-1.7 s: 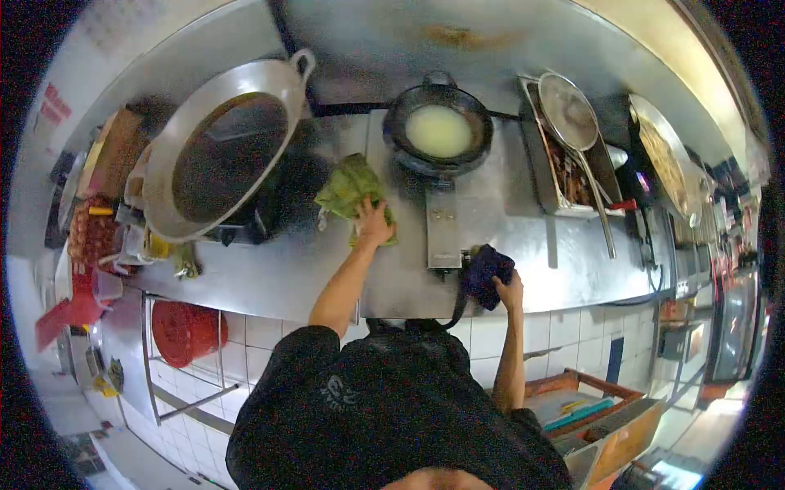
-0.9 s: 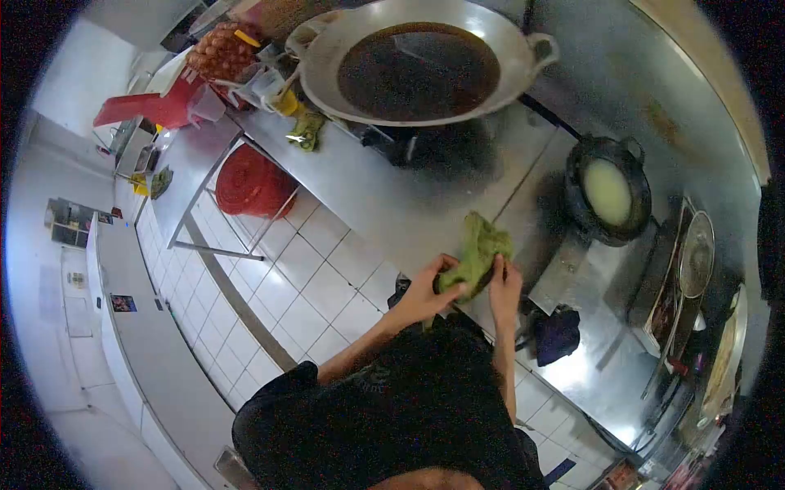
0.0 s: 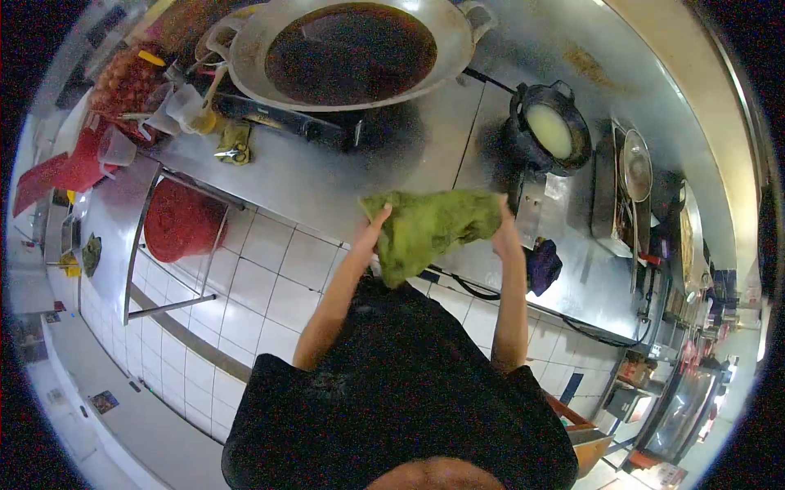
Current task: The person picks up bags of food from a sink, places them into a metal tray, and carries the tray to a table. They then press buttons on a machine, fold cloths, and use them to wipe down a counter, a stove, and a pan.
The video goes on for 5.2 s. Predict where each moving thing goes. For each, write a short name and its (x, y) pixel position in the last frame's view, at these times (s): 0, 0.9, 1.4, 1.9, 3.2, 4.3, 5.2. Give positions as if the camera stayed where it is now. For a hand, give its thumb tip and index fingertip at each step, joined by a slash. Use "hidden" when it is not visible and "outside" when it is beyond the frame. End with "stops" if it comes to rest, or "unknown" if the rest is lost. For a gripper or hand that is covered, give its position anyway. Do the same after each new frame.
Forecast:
green cloth: (427, 229) (284, 244) (189, 256) (164, 201) hidden (151, 14) (151, 14)
small yellow-green cloth: (234, 142) (234, 142) (234, 142) (194, 163) (114, 21) hidden hidden
beige frying pan with spatula: (218, 43) (218, 43) (218, 43) (218, 43) (205, 34) outside hidden
left hand: (389, 208)/(390, 209) (232, 235)/(232, 235) (172, 268)/(175, 262) (143, 200)/(154, 197) (111, 35)/(117, 21) (100, 145)/(106, 141) (128, 133)/(133, 133)
right hand: (491, 206)/(482, 204) (307, 220)/(317, 209) (197, 197)/(194, 181) (183, 159)/(193, 157) (185, 83)/(187, 91) (153, 6)/(152, 10) (117, 105)/(122, 100)

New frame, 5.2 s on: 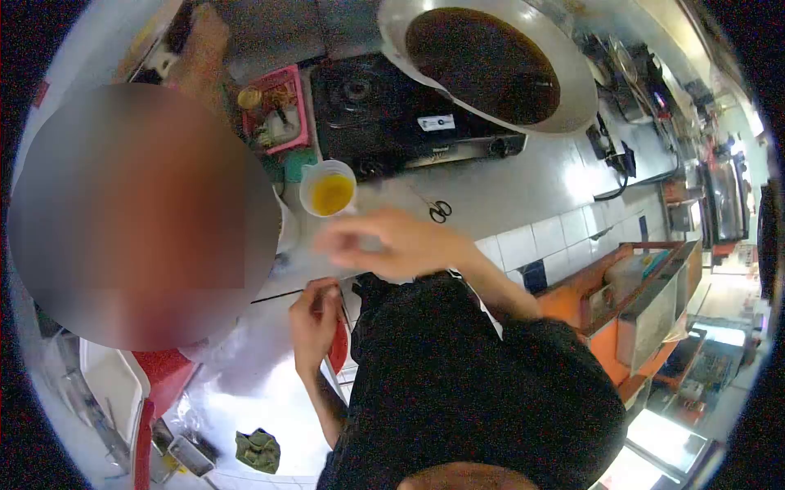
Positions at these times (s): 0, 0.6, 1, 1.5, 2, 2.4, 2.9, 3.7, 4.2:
dark green cloth: (258, 450) (258, 450) (259, 446) (297, 479) (331, 483) outside (288, 487) (309, 430) (299, 421)
left hand: (329, 294)/(329, 287) (395, 353)/(388, 348) (258, 455)/(262, 464) outside outside outside outside (306, 475)/(305, 478) (287, 444)/(279, 433)
right hand: (341, 263)/(328, 246) (491, 264)/(487, 257) (476, 305)/(475, 300) (306, 481)/(283, 475) outside (327, 463)/(313, 464) (301, 471)/(288, 479) (300, 407)/(293, 387) (327, 461)/(309, 455)

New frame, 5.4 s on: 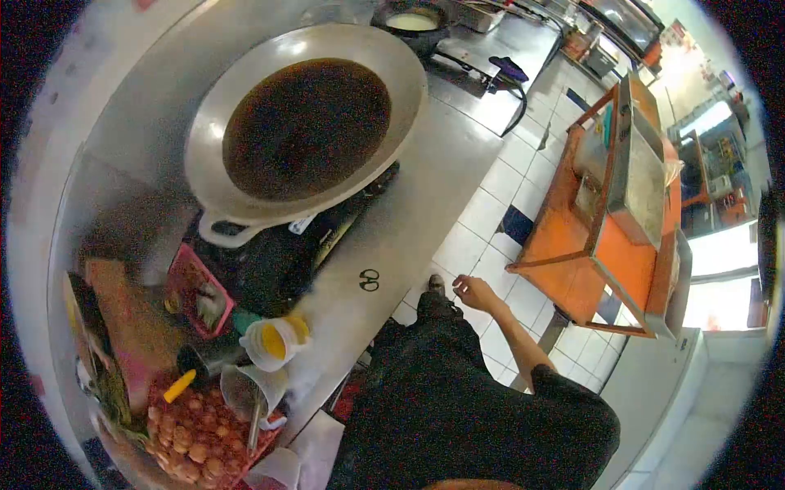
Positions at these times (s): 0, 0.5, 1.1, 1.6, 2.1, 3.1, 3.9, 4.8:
purple cloth: (508, 69) (508, 69) (514, 65) (516, 50) (486, 204) (212, 257) (223, 269) outside
lime green cloth: hidden hidden hidden (525, 57) (503, 68) (328, 3) (325, 13) (174, 224)
large silver wok of oil: (307, 126) (307, 126) (307, 126) (307, 126) (307, 126) (294, 137) (306, 150) (378, 396)
left hand: (132, 420)/(122, 414) (516, 197)/(507, 193) (518, 75)/(510, 67) (517, 50)/(508, 60) (489, 213)/(474, 221) (204, 269)/(209, 259) (195, 257)/(206, 264) outside
right hand: (458, 289)/(457, 284) (524, 209)/(523, 207) (590, 180)/(588, 181) (542, 81)/(538, 74) (508, 73)/(504, 66) outside (307, 4)/(324, 3) (145, 273)/(146, 227)

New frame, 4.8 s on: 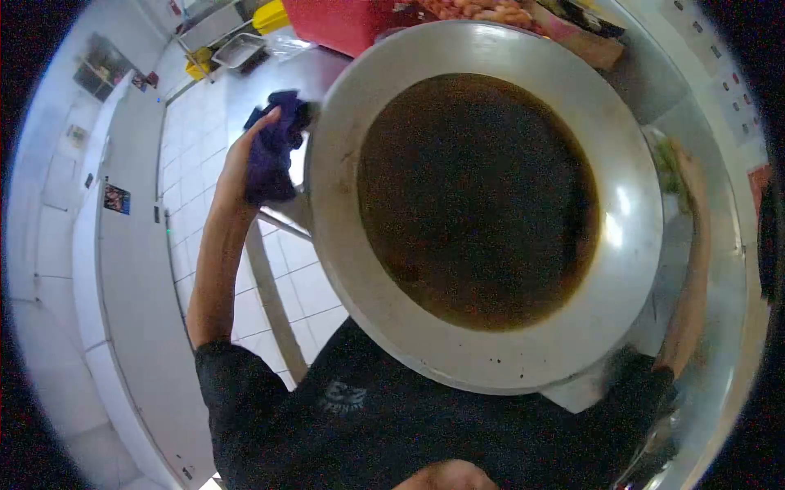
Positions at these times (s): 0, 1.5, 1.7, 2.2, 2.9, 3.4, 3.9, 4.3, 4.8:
purple cloth: (275, 147) (192, 160) (188, 166) (199, 181) (609, 241) (562, 265) (563, 258) (571, 246) (575, 237)
lime green cloth: (670, 169) (382, 65) (407, 55) (437, 194) (551, 388) (609, 354) (633, 328) (637, 318) (642, 307)
large silver wok of oil: (481, 205) (307, 145) (308, 147) (305, 125) stops
black two-burner stove: (607, 253) (607, 253) (607, 253) (607, 253) (607, 253) (607, 253) (605, 247) (604, 240) (603, 232)
left hand: (275, 107)/(289, 121) (186, 145)/(193, 158) (180, 153)/(183, 162) (197, 178)/(188, 176) (609, 247)/(612, 235) (569, 255)/(561, 254) (564, 239)/(560, 245) (573, 229)/(573, 234) (580, 220)/(577, 225)
right hand: (674, 144)/(678, 154) (388, 46)/(399, 55) (411, 42)/(421, 45) (476, 194)/(464, 193) (556, 390)/(557, 386) (615, 356)/(615, 356) (629, 328)/(627, 324) (634, 316)/(632, 311) (642, 304)/(642, 302)

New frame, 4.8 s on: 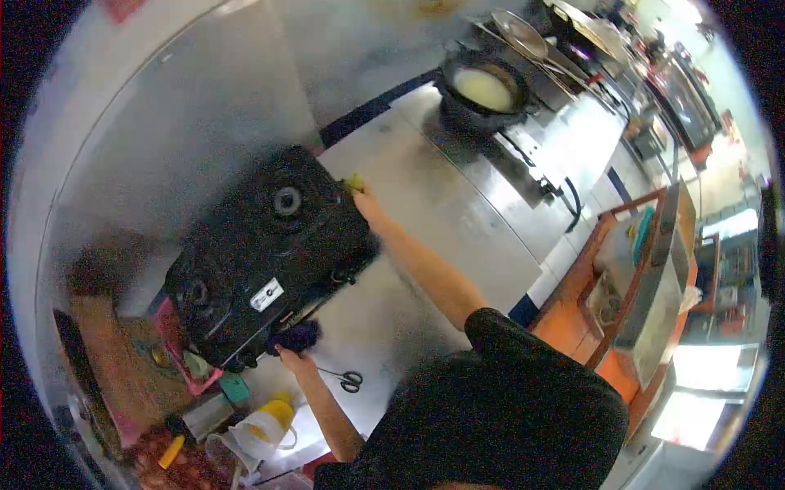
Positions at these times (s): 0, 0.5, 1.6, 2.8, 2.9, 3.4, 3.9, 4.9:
purple cloth: (296, 336) (391, 274) (489, 277) (325, 362) (324, 346) (325, 316) (329, 332) (342, 419)
lime green cloth: (355, 184) (460, 180) (526, 122) (509, 142) (506, 145) (347, 205) (245, 273) (220, 292)
small black wok: (483, 87) (483, 87) (481, 89) (438, 98) (433, 99) (262, 181) (198, 261) (179, 284)
left hand: (274, 344)/(280, 334) (390, 265)/(377, 267) (489, 282)/(474, 277) (302, 356)/(313, 349) (296, 341)/(308, 331) (292, 320)/(308, 306) (294, 329)/(305, 320) (320, 423)/(327, 418)
right hand: (350, 186)/(346, 181) (461, 196)/(454, 186) (532, 112)/(528, 107) unknown

